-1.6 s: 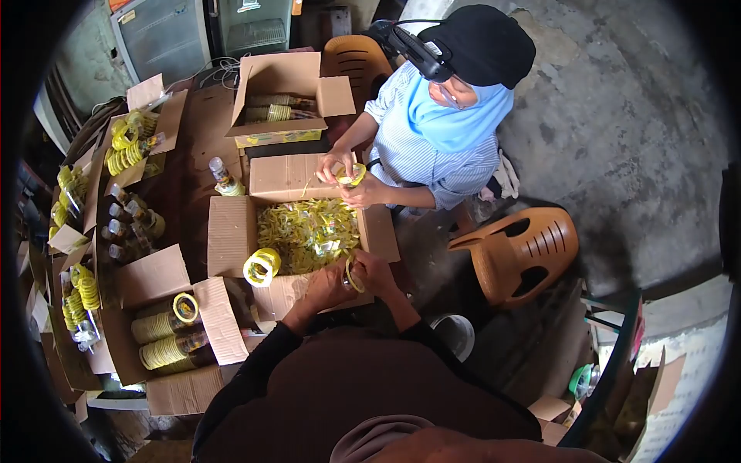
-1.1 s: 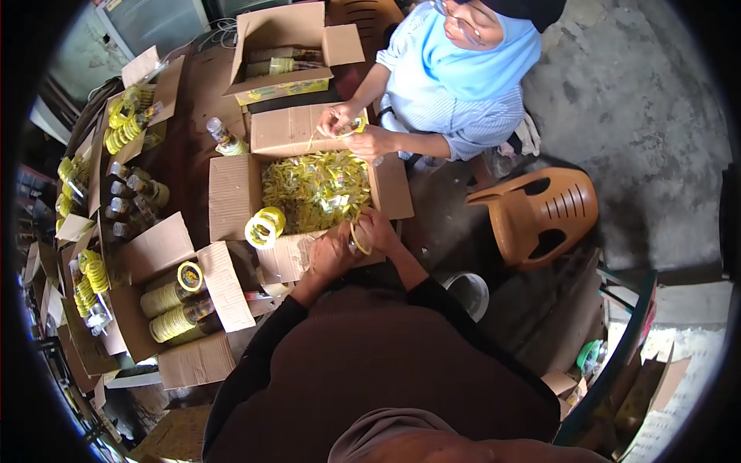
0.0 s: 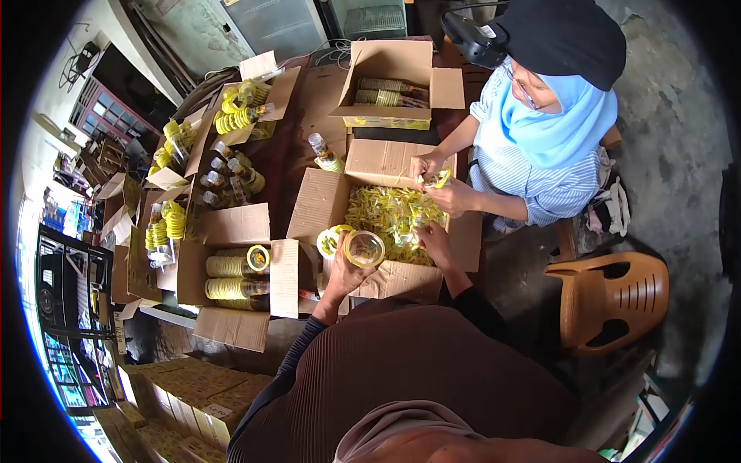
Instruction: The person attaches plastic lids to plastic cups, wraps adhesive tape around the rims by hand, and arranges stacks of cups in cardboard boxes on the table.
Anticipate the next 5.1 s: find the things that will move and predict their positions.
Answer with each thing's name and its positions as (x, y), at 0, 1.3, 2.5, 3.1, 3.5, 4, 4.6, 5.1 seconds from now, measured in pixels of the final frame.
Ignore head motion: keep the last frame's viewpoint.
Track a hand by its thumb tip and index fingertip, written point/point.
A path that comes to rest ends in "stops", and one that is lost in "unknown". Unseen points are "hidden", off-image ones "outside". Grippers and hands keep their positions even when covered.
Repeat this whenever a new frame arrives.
clear plastic cup with yellow rim: (364, 249) (374, 279) (346, 264) (353, 256) (360, 249) (363, 252) (367, 259) (358, 255)
left hand: (379, 260)/(362, 233) (373, 295)/(378, 269) (348, 280)/(344, 240) (362, 271)/(352, 236) (369, 262)/(354, 230) (377, 265)/(356, 233) (376, 275)/(363, 240) (374, 267)/(356, 236)
right hand: (413, 226)/(420, 231) (459, 289)/(468, 291) (385, 280)/(385, 273) (382, 272)/(378, 259) (404, 260)/(400, 252) (403, 250)/(402, 242) (391, 256)/(387, 247) (388, 273)/(386, 261)

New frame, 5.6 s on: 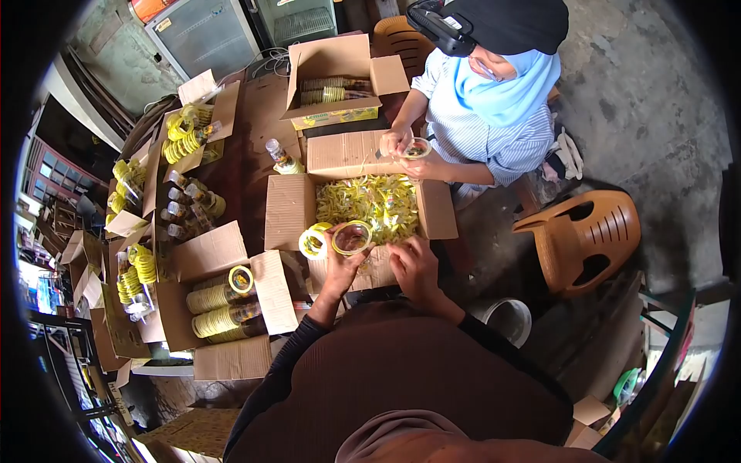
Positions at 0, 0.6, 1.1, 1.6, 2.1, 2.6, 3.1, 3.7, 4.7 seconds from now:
clear plastic cup with yellow rim: (352, 238) (354, 237) (359, 235) (360, 234) (364, 237) (386, 245) (394, 245) (380, 241) (345, 238)
left hand: (371, 245)/(348, 224) (370, 242)/(346, 222) (378, 242)/(355, 220) (377, 238)/(355, 219) (379, 240)/(354, 222) (402, 246)/(374, 232) (412, 245)/(382, 229) (399, 243)/(367, 225) (364, 247)/(343, 224)
right hand: (394, 251)/(391, 240) (387, 245)/(384, 233) (399, 234)/(397, 225) (397, 237)/(393, 227) (405, 232)/(402, 224) (407, 231)/(405, 224) (415, 233)/(411, 225) (415, 232)/(412, 225) (388, 236)/(385, 227)

